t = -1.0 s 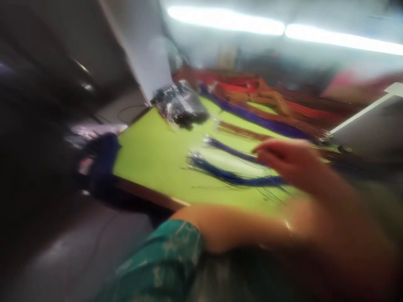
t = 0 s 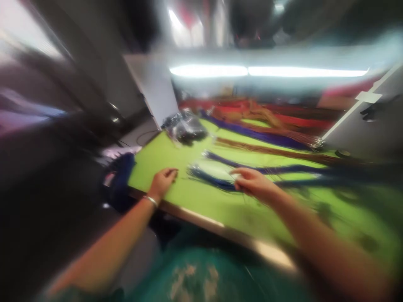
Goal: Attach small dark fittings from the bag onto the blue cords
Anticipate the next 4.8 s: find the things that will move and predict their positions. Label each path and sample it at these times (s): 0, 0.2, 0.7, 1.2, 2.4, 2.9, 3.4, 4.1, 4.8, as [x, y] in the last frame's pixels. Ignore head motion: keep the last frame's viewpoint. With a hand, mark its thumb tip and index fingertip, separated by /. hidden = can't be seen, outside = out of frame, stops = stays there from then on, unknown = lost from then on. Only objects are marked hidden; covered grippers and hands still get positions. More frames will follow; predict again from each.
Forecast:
small dark fitting: hidden hidden hidden hidden [212, 159] [213, 158] [214, 159] [209, 159] [207, 179]
dark blue cord with metal tip: [234, 174] [245, 170] [239, 173] [240, 166] [217, 161] [217, 159] [216, 159] [213, 160] [208, 187]
left hand: [178, 172]/[179, 171] [178, 173]/[178, 171] [187, 152]/[187, 156] [195, 146]/[195, 145] [212, 158]/[216, 157] [213, 157]/[216, 157] [214, 157]/[216, 158] [210, 161]/[211, 161] [205, 183]/[212, 182]
right hand: [234, 179]/[231, 176] [246, 171]/[244, 172] [240, 172]/[240, 173] [242, 168]/[242, 172] [219, 163]/[219, 167] [221, 161]/[222, 168] [217, 162]/[217, 164] [216, 160]/[216, 163] [212, 154]/[212, 157]

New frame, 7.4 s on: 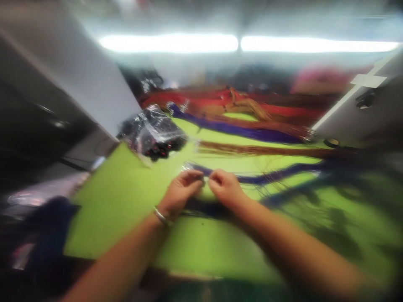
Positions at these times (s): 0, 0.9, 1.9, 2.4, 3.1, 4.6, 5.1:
brown cord with metal tip: hidden hidden hidden [202, 150] [211, 164] [211, 176] [212, 179]
right hand: [211, 182]/[212, 185] [212, 181]/[212, 185] [206, 158]/[205, 159] [203, 154]/[204, 155] [213, 164]/[212, 169] [214, 179]/[211, 181] [215, 180]/[214, 185]

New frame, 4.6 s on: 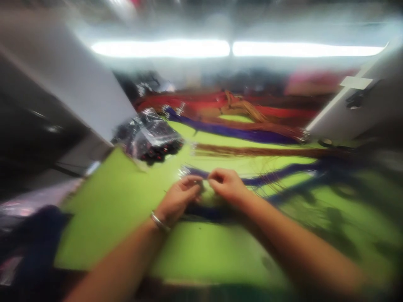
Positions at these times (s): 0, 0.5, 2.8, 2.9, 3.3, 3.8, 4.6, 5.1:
small dark fitting: hidden hidden hidden hidden [163, 158] [193, 178] [198, 180] [198, 182]
dark blue cord with metal tip: hidden hidden [202, 170] [196, 177] [207, 190] [203, 181] stops
left hand: [202, 187]/[201, 181] [204, 189]/[203, 182] [184, 171]/[186, 172] [169, 162]/[170, 158] [164, 163]/[165, 154] [195, 177]/[198, 171] [198, 183]/[201, 176] [198, 182]/[199, 178]
right hand: [211, 182]/[208, 184] [212, 183]/[210, 188] [200, 170]/[205, 171] [197, 178]/[200, 181] [208, 190]/[211, 195] [206, 182]/[206, 187] [208, 185]/[208, 189] [210, 184]/[210, 190]

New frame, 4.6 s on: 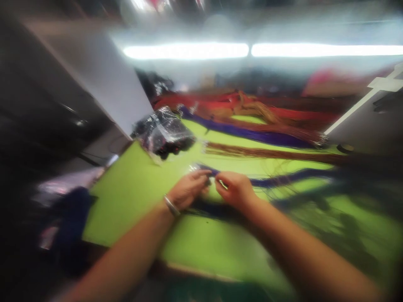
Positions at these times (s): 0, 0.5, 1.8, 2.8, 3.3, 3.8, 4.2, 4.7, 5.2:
small dark fitting: [208, 176] [209, 177] [198, 187] [201, 174] [205, 176] [206, 176] [207, 178] stops
dark blue cord with metal tip: [214, 179] [213, 178] [202, 195] hidden hidden hidden hidden hidden hidden
blue cord with metal tip: hidden hidden [216, 171] [212, 172] [213, 174] [212, 177] stops
left hand: [208, 178]/[211, 172] [209, 177]/[209, 174] [203, 195]/[204, 190] [203, 178]/[205, 171] [205, 177]/[208, 171] [207, 179]/[208, 172] [207, 179]/[209, 176] stops
right hand: [218, 182]/[217, 185] [219, 181]/[219, 186] [218, 175]/[215, 177] [217, 171]/[217, 178] [216, 177]/[216, 182] [215, 179]/[217, 184] [214, 183]/[215, 187] [216, 179]/[216, 184] [214, 182]/[214, 185]

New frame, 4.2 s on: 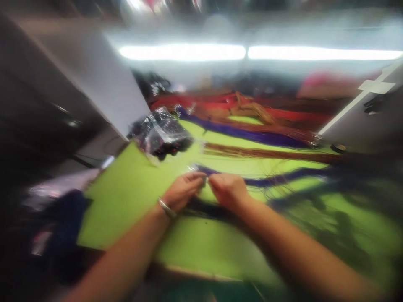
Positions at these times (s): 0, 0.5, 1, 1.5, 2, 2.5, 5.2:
brown cord with metal tip: hidden hidden hidden hidden [205, 151] [215, 174] hidden
left hand: [205, 180]/[207, 177] [206, 180]/[206, 175] [206, 183]/[207, 176] [206, 185]/[207, 179] [206, 184]/[207, 178] [211, 181]/[210, 173] [180, 174]/[183, 173]
right hand: [212, 183]/[213, 188] [214, 179]/[214, 185] [212, 182]/[212, 186] [213, 165]/[214, 170] [209, 155]/[209, 156] [217, 177]/[217, 182] unknown

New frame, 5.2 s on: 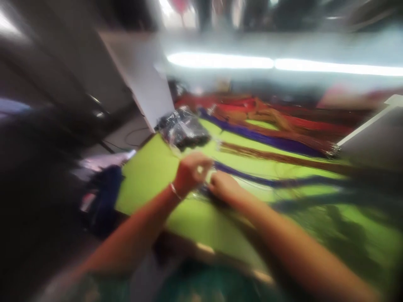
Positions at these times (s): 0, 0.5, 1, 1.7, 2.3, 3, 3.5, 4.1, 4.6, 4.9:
dark blue cord with metal tip: hidden hidden hidden [211, 179] [213, 178] [219, 167] [217, 170] [218, 170] [218, 170] [217, 174]
left hand: [202, 162]/[204, 162] [197, 136]/[193, 128] [199, 139]/[191, 135] [198, 153]/[200, 151] [211, 162]/[212, 158] [211, 164]/[214, 161] [213, 166]/[217, 163] [216, 168]/[217, 163] [215, 169]/[217, 164] [215, 171]/[217, 168]

